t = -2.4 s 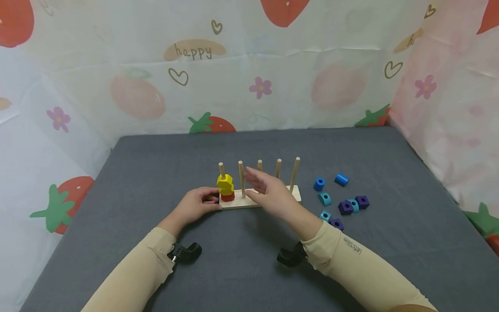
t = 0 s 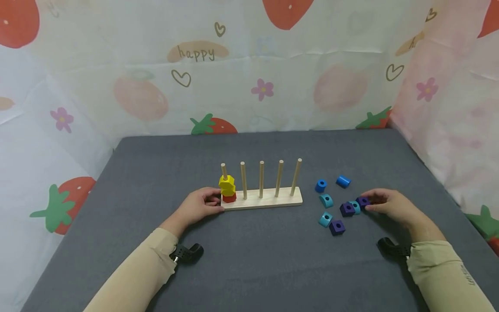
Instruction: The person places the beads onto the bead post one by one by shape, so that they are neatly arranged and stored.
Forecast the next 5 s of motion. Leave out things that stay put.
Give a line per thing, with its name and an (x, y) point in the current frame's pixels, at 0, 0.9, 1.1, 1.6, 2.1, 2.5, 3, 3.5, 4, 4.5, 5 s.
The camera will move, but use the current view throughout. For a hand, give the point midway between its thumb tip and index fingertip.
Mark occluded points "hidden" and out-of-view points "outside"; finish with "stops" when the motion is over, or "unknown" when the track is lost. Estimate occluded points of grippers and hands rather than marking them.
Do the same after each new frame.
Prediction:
purple cube bead: (363, 202) (364, 192) (358, 179) (335, 156) (303, 145) (275, 146) (248, 156) (242, 160) (242, 165) (243, 171) (244, 178)
right hand: (351, 198) (353, 188) (349, 177) (326, 156) (298, 145) (271, 147) (247, 155) (239, 160) (239, 163) (243, 167) (244, 173)

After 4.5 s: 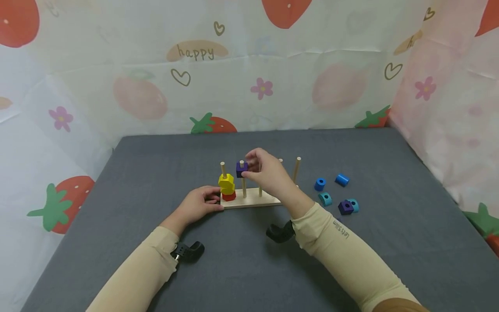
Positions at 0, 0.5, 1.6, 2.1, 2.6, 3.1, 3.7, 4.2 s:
purple cube bead: (242, 169) (243, 176) (244, 191) stops
right hand: (242, 165) (243, 172) (245, 187) (246, 188) (245, 187) (249, 184) (261, 185) (291, 184)

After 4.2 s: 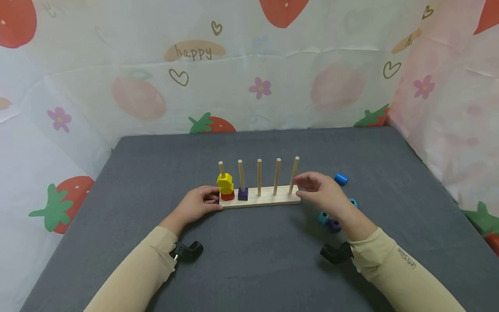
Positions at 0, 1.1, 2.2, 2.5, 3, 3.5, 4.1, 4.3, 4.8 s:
purple cube bead: (344, 207) (344, 207) (344, 206) (345, 200) (339, 176) (311, 152) (266, 150) (255, 153) (242, 157)
right hand: (290, 184) (334, 194) (333, 202) (335, 197) (328, 174) (302, 153) (261, 151) (250, 154) (238, 157)

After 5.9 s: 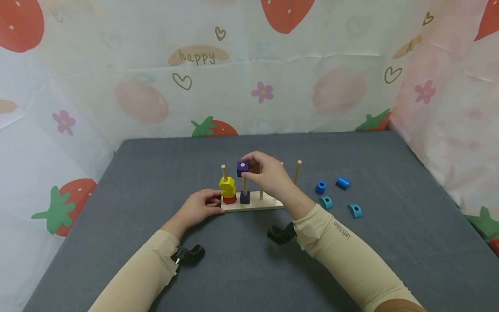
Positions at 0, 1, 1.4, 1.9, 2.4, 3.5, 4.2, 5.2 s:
purple cube bead: (242, 169) (244, 182) (244, 189) stops
right hand: (239, 168) (243, 179) (244, 185) (246, 189) (246, 191) (258, 181) (300, 181) (326, 216)

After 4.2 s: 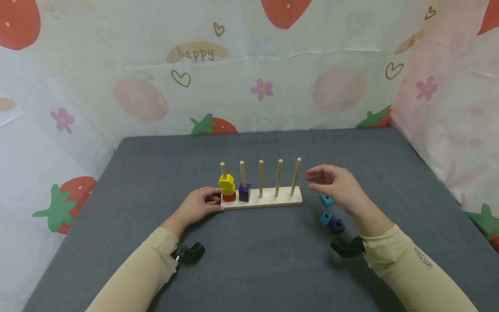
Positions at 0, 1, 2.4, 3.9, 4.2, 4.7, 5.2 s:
purple cube bead: (337, 226) (337, 226) (329, 208) (288, 147) (264, 152) (245, 155) (241, 157)
right hand: (300, 178) (326, 214) (321, 205) (281, 148) (260, 153) (242, 156) (239, 158)

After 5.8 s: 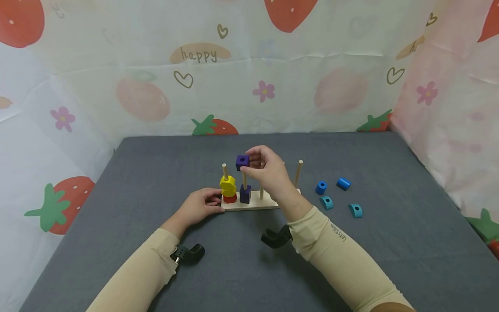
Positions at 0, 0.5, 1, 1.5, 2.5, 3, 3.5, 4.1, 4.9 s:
purple cube bead: (242, 163) (243, 167) (244, 172) (244, 184) stops
right hand: (241, 162) (243, 166) (243, 171) (244, 182) (246, 178) (248, 166) (253, 153) (281, 145) (310, 176)

